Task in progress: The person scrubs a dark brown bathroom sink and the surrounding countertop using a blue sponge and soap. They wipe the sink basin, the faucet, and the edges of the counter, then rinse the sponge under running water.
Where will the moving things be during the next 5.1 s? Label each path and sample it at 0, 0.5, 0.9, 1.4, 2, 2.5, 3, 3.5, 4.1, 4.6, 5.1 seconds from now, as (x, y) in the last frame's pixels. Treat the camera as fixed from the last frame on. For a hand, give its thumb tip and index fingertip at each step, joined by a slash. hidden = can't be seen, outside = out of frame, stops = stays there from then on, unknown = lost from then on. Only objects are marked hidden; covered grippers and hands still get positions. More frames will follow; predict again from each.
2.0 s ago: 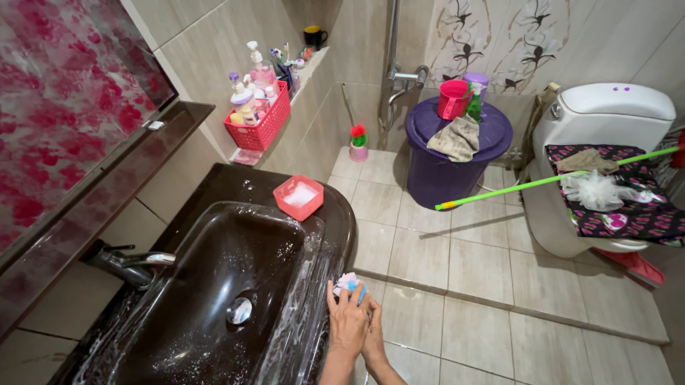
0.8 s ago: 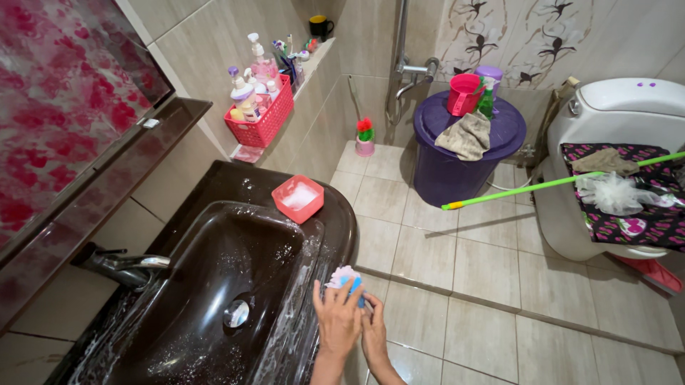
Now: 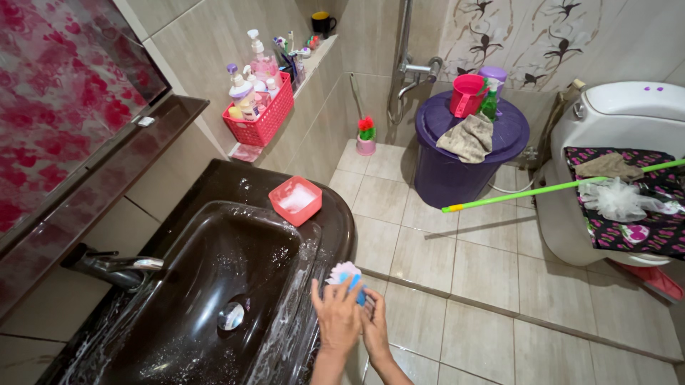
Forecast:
blue sponge with pale pink scrubbing cloth: (349, 282) (342, 277) (350, 275) (353, 277) (344, 264) (355, 264) (349, 254) (353, 249) (357, 248) (342, 238) (321, 258)
left hand: (355, 302)/(357, 282) (330, 289)/(327, 269) (362, 296)/(365, 277) (362, 297)/(367, 279) (332, 274)/(330, 256) (365, 283)/(369, 266) (345, 266)/(344, 249) (358, 261)/(359, 245) (371, 262)/(372, 245) (327, 247)/(322, 230) (304, 265)/(299, 249)
right hand: (358, 307)/(365, 289) (351, 301)/(353, 278) (363, 298)/(366, 288) (364, 300)/(366, 290) (349, 284)/(355, 264) (366, 283)/(369, 275) (355, 273)/(363, 255) (363, 265)/(367, 253) (366, 265)/(369, 258) (357, 246)/(352, 231) (340, 270)/(333, 253)

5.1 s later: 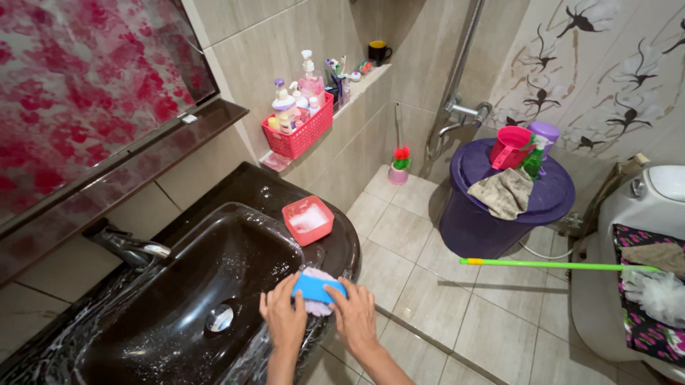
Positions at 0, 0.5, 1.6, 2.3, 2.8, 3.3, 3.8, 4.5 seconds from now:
blue sponge with pale pink scrubbing cloth: (317, 290) (319, 277) (318, 267) stops
small red square soap container: (307, 219) (307, 219) (307, 219) (307, 219) (305, 220) (303, 224) (288, 222) (226, 280)
left hand: (299, 293)/(297, 275) (303, 282)/(303, 267) (297, 273)/(293, 255) (267, 228)/(269, 224) (274, 223)/(272, 223) (279, 227)/(276, 227) (263, 230)/(258, 230) (191, 301)/(190, 300)
right hand: (333, 308)/(329, 288) (332, 291)/(328, 274) (331, 278)/(333, 259) (337, 213)/(338, 207) (329, 210)/(330, 205) (324, 210)/(325, 206) (311, 210)/(310, 204) (246, 264)/(247, 254)

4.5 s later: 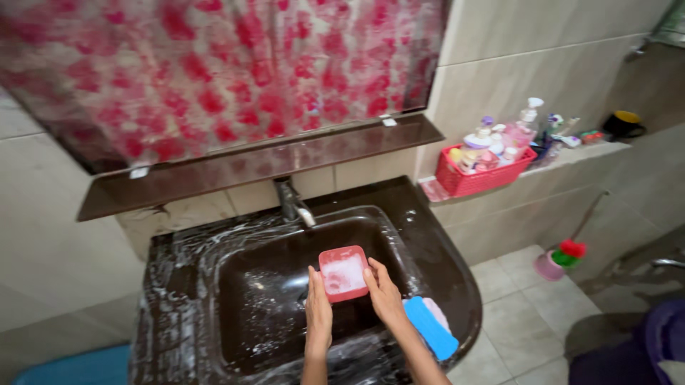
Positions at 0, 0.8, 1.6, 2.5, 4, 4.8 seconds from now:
blue sponge with pale pink scrubbing cloth: (430, 326) (430, 326) (430, 326) (449, 334) (473, 350) (475, 349)
small red square soap container: (345, 273) (292, 287) stops
left hand: (314, 274)/(310, 268) (264, 285)/(267, 284) (372, 290)/(372, 264) (433, 330)/(440, 310) (472, 367)/(482, 355) outside/(488, 366)
right hand: (367, 271)/(371, 260) (308, 283)/(320, 274) (393, 301)/(406, 285) (453, 358)/(465, 339) (464, 377)/(486, 360) (468, 372)/(486, 361)

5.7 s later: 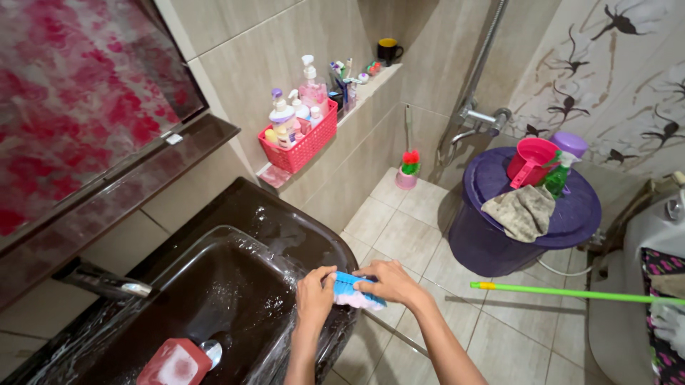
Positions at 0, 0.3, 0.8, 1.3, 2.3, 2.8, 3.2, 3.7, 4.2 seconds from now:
blue sponge with pale pink scrubbing cloth: (354, 290) (340, 288) (350, 286) (371, 278) (366, 263) (361, 264) (366, 254) (364, 255) (360, 253)
left hand: (332, 273)/(332, 265) (325, 286)/(324, 279) (335, 289)/(336, 277) (385, 301)/(384, 286) (382, 276)/(380, 258) (364, 270)/(355, 253) (380, 260)/(374, 246) (375, 260)/(366, 245) (369, 260)/(358, 240)
right hand: (358, 288)/(357, 275) (347, 300)/(342, 275) (356, 301)/(353, 273) (380, 303)/(386, 281) (376, 288)/(379, 265) (372, 274)/(365, 252) (376, 270)/(374, 251) (377, 268)/(369, 247) (371, 263)/(364, 242)

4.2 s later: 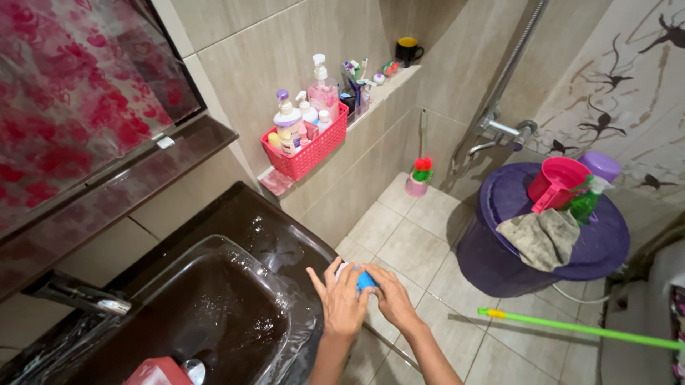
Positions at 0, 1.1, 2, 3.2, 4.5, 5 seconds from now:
blue sponge with pale pink scrubbing cloth: (361, 279) (353, 264) (350, 252) (343, 245) (329, 236) (330, 231)
left hand: (370, 290)/(360, 267) (358, 274)/(350, 249) (358, 261)/(348, 240) (352, 248)/(340, 233) (339, 239)/(326, 219) (341, 226)/(331, 213)
right hand: (372, 289)/(366, 266) (364, 269)/(353, 248) (357, 260)/(347, 241) (352, 249)/(337, 230) (338, 246)/(328, 230) (334, 244)/(326, 230)

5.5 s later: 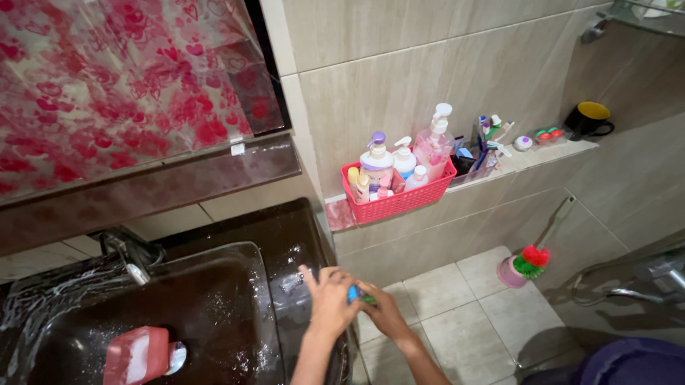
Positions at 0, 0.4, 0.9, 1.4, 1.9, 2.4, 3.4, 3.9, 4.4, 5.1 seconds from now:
blue sponge with pale pink scrubbing cloth: (352, 293) (340, 300) (356, 281) (338, 276) (346, 261) (336, 260) (335, 243) (329, 235) (320, 236) (295, 252)
left hand: (360, 306)/(355, 283) (340, 314)/(339, 289) (359, 287)/(357, 274) (336, 289)/(335, 268) (348, 265)/(348, 249) (336, 268)/(335, 246) (337, 249)/(337, 229) (333, 239)/(333, 220) (316, 240)/(315, 219) (289, 264)/(286, 238)
right hand: (357, 305)/(357, 283) (350, 305)/(342, 281) (359, 297)/(361, 276) (343, 285)/(339, 263) (346, 277)/(348, 258) (342, 268)/(338, 247) (338, 254)/(336, 234) (338, 248)/(336, 228) (327, 244)/(325, 222) (306, 259)/(295, 235)

